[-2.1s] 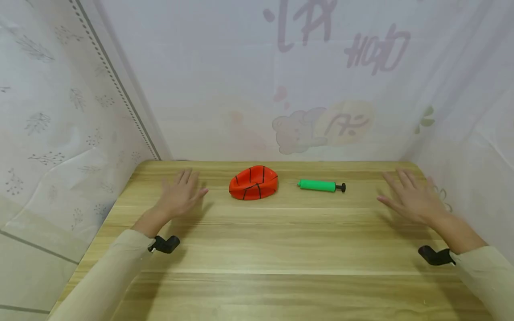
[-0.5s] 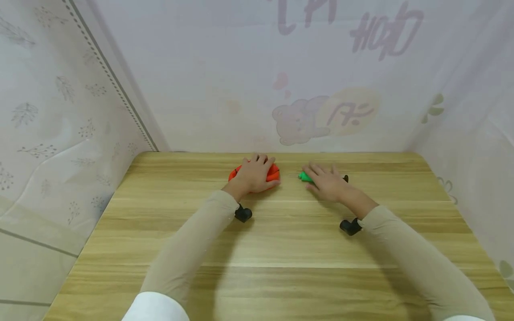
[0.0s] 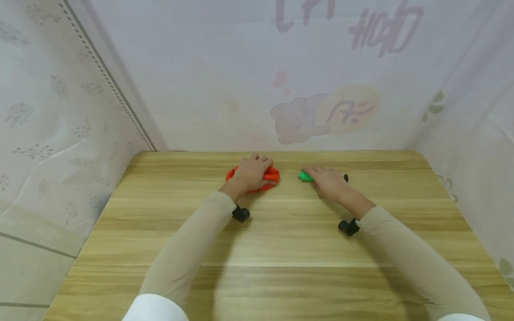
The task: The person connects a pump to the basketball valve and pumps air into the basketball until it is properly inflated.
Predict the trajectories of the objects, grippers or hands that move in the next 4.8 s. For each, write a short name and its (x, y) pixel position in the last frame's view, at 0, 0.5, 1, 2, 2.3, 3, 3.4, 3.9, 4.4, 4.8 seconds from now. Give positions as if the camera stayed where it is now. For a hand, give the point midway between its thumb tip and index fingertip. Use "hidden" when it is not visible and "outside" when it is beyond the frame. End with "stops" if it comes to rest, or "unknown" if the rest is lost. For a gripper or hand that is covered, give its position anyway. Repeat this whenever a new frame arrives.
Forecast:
small orange basketball: (253, 177) (252, 179) (254, 181) (259, 190) stops
green hand pump with black plunger: (320, 177) (322, 176) (325, 178) (337, 196) (332, 197) (328, 197) stops
left hand: (266, 176) (264, 175) (263, 175) (269, 187) (270, 190) stops
right hand: (301, 176) (301, 175) (305, 175) (312, 191) (307, 195) (302, 197) (301, 197) (299, 193) (298, 190) (298, 189)

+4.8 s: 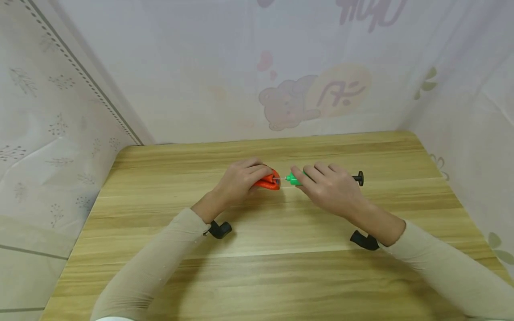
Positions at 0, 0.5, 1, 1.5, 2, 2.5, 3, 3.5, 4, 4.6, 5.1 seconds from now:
green hand pump with black plunger: (320, 179) (317, 180) (312, 181) (312, 181) (311, 176) (314, 175) (315, 180) (312, 182) (308, 179) (311, 182) (310, 187)
right hand: (289, 174) (288, 180) (287, 184) (284, 188) (284, 181) (290, 178) (295, 185) (291, 188) stops

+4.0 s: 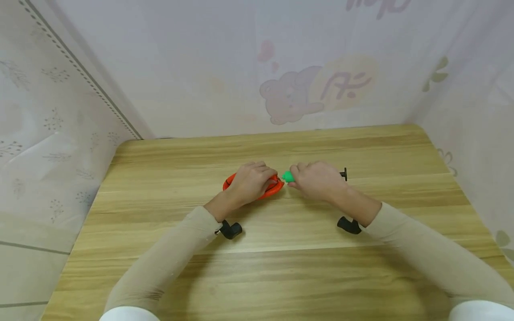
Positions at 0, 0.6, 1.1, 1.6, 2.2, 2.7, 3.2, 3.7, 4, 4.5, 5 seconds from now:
right hand: (291, 183) (290, 185) (291, 186) (289, 185) (286, 185) (289, 178) (298, 183) (303, 184) (301, 185) (296, 189) (292, 190)

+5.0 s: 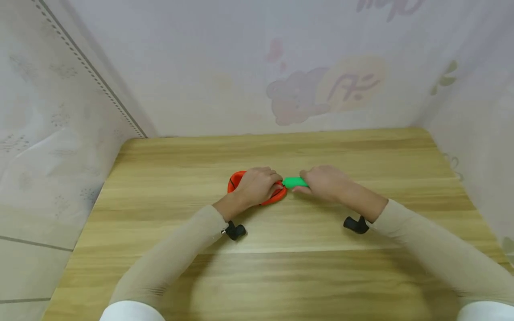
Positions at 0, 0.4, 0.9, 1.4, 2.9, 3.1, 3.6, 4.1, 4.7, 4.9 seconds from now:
small orange basketball: (257, 187) (258, 187) (258, 184) (251, 171) (246, 172) stops
green hand pump with black plunger: (309, 183) (310, 179) (311, 177) (309, 183) (296, 199) (296, 199) (296, 198) (293, 192) stops
left hand: (276, 184) (273, 180) (268, 186) (255, 167) (300, 199) (304, 203) (302, 200) (296, 197) stops
right hand: (297, 189) (304, 183) (322, 176) (329, 202) (312, 224) (312, 224) (313, 224) (327, 223) (347, 237) (343, 236)

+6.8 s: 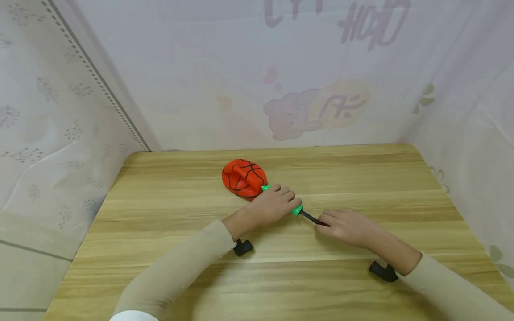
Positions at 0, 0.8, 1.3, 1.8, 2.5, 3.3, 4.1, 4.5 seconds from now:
right hand: (316, 228) (322, 236) (333, 241) (313, 224) (299, 215) (331, 238) (299, 219) (320, 233)

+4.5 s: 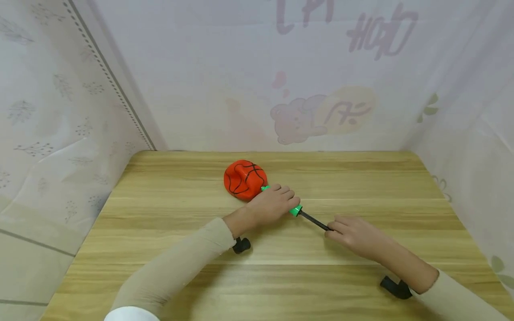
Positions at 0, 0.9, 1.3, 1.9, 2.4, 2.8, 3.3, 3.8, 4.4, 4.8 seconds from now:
right hand: (325, 236) (305, 224) (316, 232) (331, 244) (304, 224) (309, 228) (332, 244) (308, 224) (321, 233) (329, 239)

